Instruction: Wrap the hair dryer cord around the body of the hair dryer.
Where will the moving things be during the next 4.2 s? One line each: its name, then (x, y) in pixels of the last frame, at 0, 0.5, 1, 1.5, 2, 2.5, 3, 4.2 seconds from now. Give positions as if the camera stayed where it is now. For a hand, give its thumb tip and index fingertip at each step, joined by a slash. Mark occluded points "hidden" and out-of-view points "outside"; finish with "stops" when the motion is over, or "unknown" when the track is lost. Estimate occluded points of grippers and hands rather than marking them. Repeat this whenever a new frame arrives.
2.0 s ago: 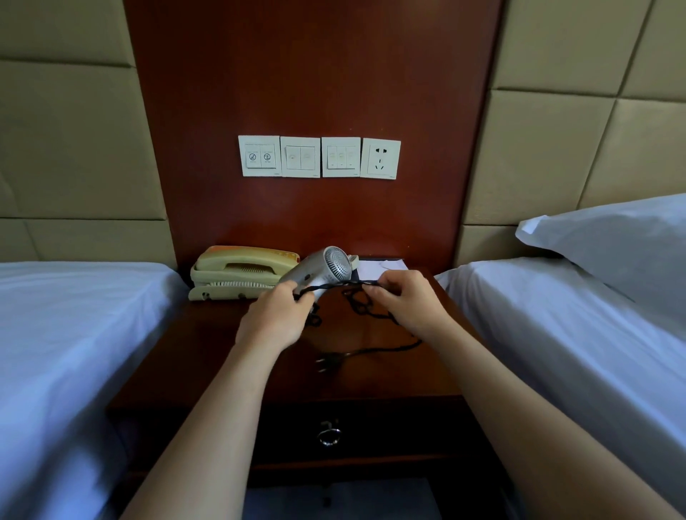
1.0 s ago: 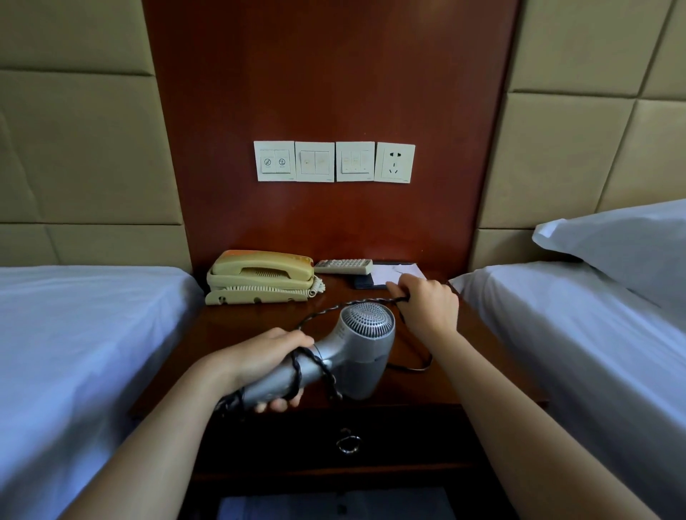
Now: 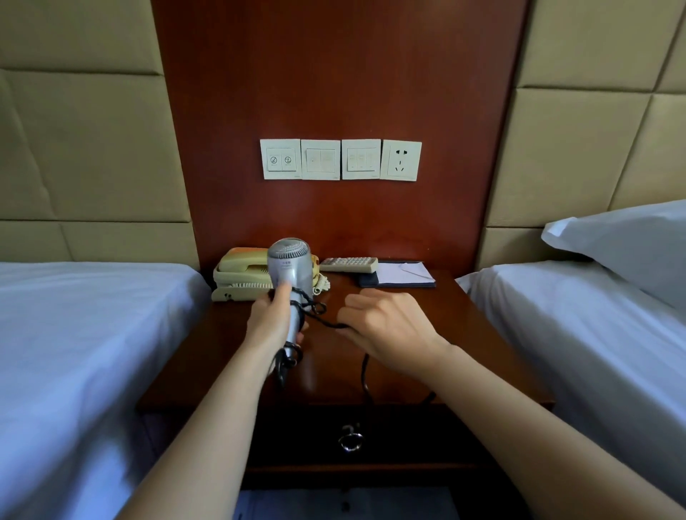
silver hair dryer with black cord: (294, 287) (323, 289) (321, 291) (294, 307) (299, 323) (324, 335) (346, 343) (301, 291)
left hand: (283, 284)/(295, 305) (345, 306)/(323, 307) (321, 294)/(318, 301) (288, 297)/(289, 305) (291, 318)/(284, 321) (322, 325)/(322, 348) (333, 334)/(336, 370) (328, 329)/(295, 295)
right hand: (338, 327)/(351, 328) (323, 302)/(342, 308) (356, 287)/(356, 295) (348, 288)/(368, 295) (388, 242)/(419, 269) (394, 272)/(418, 299) (394, 309)/(409, 329) (306, 309)/(332, 320)

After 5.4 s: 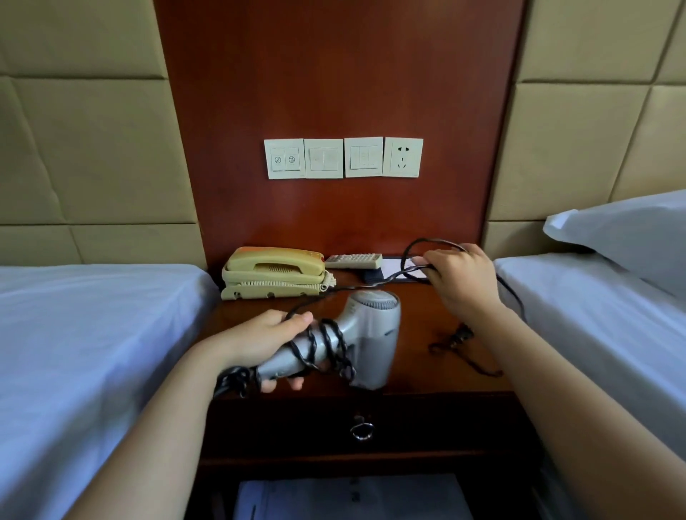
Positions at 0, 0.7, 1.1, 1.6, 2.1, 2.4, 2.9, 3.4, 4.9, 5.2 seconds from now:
silver hair dryer with black cord: (339, 339) (304, 279) (299, 283) (335, 301) (355, 313) (362, 322) (370, 300) (307, 270) (365, 308) (361, 304)
left hand: (315, 312)/(316, 348) (280, 291)/(305, 296) (315, 303)/(305, 301) (361, 324)/(324, 306) (349, 305)/(342, 307) (346, 310)/(343, 310) (338, 295)/(348, 322) (293, 285)/(315, 301) (361, 347)/(356, 300) (352, 342)/(345, 329)
right hand: (418, 261)/(432, 279) (416, 345)/(395, 342) (389, 324)/(374, 327) (369, 285)/(358, 294) (373, 259)/(386, 261) (390, 249)/(390, 253) (423, 263)/(430, 285) (384, 322)/(408, 348) (375, 327)/(376, 325) (377, 339)/(369, 342)

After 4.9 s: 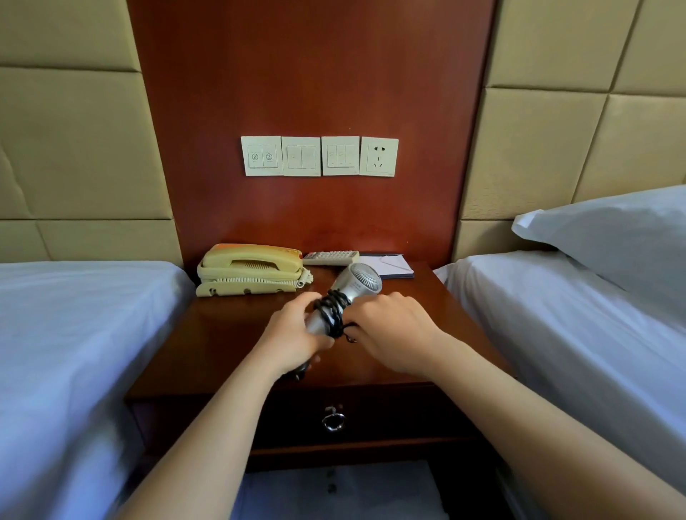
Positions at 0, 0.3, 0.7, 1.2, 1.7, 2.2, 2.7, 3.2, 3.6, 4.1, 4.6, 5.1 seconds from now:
silver hair dryer with black cord: (337, 302) (333, 299) (323, 309) (344, 345) (367, 345) (336, 265) (307, 273) (353, 331) (402, 352) (388, 341) (317, 265) (301, 285)
left hand: (331, 340)/(328, 294) (323, 336)/(317, 323) (311, 346)/(297, 327) (337, 324)/(321, 336) (319, 319)/(297, 348) (295, 288)/(303, 312) (268, 293)/(281, 309) (313, 282)/(317, 330) (368, 330)/(339, 361) (335, 321)/(314, 339) (278, 286)/(287, 307) (256, 297)/(271, 316)
right hand: (344, 320)/(345, 319) (345, 332)/(339, 335) (344, 350)/(336, 361) (316, 325)/(334, 318) (391, 288)/(402, 307) (379, 317)/(394, 337) (330, 359)/(346, 378) (329, 291)/(349, 297) (359, 305)/(400, 301) (403, 328)/(412, 331) (373, 327)/(397, 358) (312, 318)/(325, 330)

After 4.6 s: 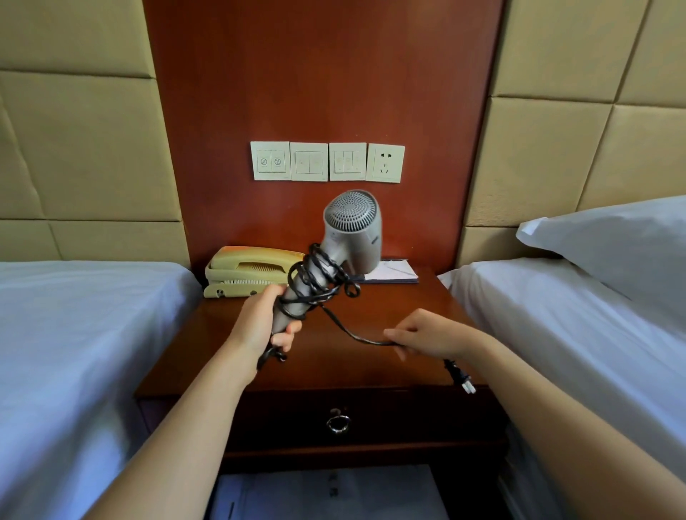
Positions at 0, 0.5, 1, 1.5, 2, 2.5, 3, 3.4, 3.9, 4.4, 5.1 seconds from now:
silver hair dryer with black cord: (325, 268) (309, 287) (385, 344) (379, 292) (341, 302) (335, 321) (336, 329) (338, 329) (333, 327) (342, 326) (335, 326)
left hand: (286, 288)/(295, 309) (264, 298)/(278, 317) (359, 309)/(336, 356) (337, 290)/(352, 338) (320, 313)/(336, 339) (321, 335)/(330, 346) (332, 328)/(321, 326) (330, 328)/(323, 333) (315, 309)/(312, 322) (329, 310)/(327, 319) (331, 323)/(332, 323)
right hand: (379, 330)/(403, 361) (320, 320)/(333, 331) (354, 283)/(384, 283) (418, 282)/(379, 297) (357, 318)/(360, 324) (353, 316)/(347, 313) (352, 314)/(347, 321) (352, 319)/(343, 321) (341, 320)/(345, 332) (347, 314)/(357, 316) (338, 325)/(343, 343)

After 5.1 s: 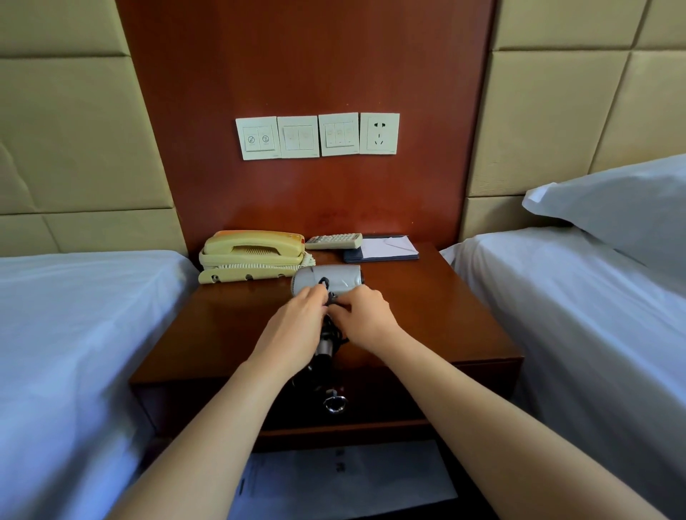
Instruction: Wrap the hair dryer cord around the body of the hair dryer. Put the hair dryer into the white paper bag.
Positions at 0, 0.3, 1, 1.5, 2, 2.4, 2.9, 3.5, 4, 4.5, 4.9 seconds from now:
silver hair dryer with black cord: (328, 307) (322, 305) (359, 295) (388, 285) stops
white paper bag with gold logo: (342, 478) (342, 478) (342, 478) (342, 478) (342, 478) (342, 478) (342, 478) (342, 478) (342, 478) (306, 479) hidden
left hand: (322, 304)/(324, 304) (310, 305)/(317, 304) (360, 302)/(350, 298) (386, 287)/(369, 285) (389, 336)/(380, 326) (367, 488)/(375, 495) outside outside outside/(320, 517) (286, 512)/(274, 510) (232, 486)/(234, 486)
right hand: (330, 305)/(336, 323) (326, 298)/(327, 323) (374, 287)/(372, 301) (403, 281)/(401, 275) (419, 325)/(416, 336) (413, 474)/(413, 494) outside (359, 517)/outside (356, 512)/outside (363, 498)/(371, 489) (356, 475)/(352, 493)

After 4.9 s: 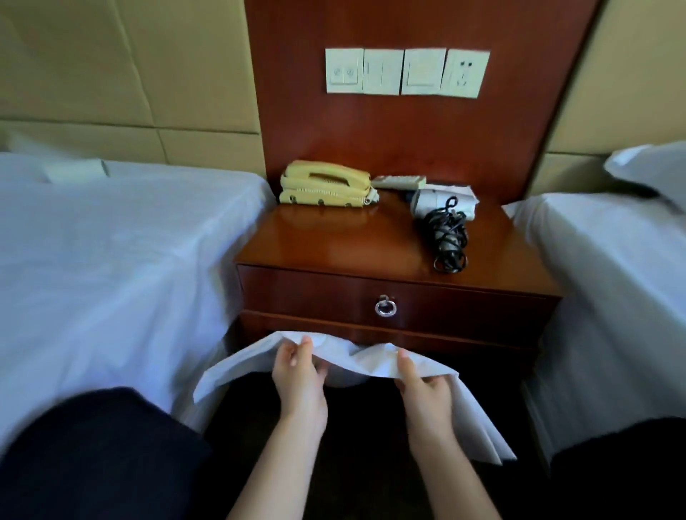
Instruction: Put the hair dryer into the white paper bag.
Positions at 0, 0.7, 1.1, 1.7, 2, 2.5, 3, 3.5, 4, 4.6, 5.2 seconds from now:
white paper bag with gold logo: (354, 361) (325, 19) outside (266, 155) (268, 173) (275, 180) (271, 177) (282, 186) (280, 195) (271, 205) (287, 208)
left hand: (308, 338)/(310, 337) outside outside (208, 179)/(209, 173) (222, 216)/(220, 215) (247, 223)/(246, 242) (341, 198)/(351, 191) (350, 210)/(352, 226) (319, 234)/(322, 236) (328, 242)/(319, 240) (276, 165)/(271, 187)
right hand: (399, 350)/(392, 365) outside/(413, 29) outside (282, 198)/(296, 186) (307, 225)/(310, 226) (386, 241)/(382, 220) (363, 216)/(354, 183) (347, 230)/(330, 229) (390, 232)/(404, 253) (351, 254)/(336, 237) (333, 250)/(331, 232)

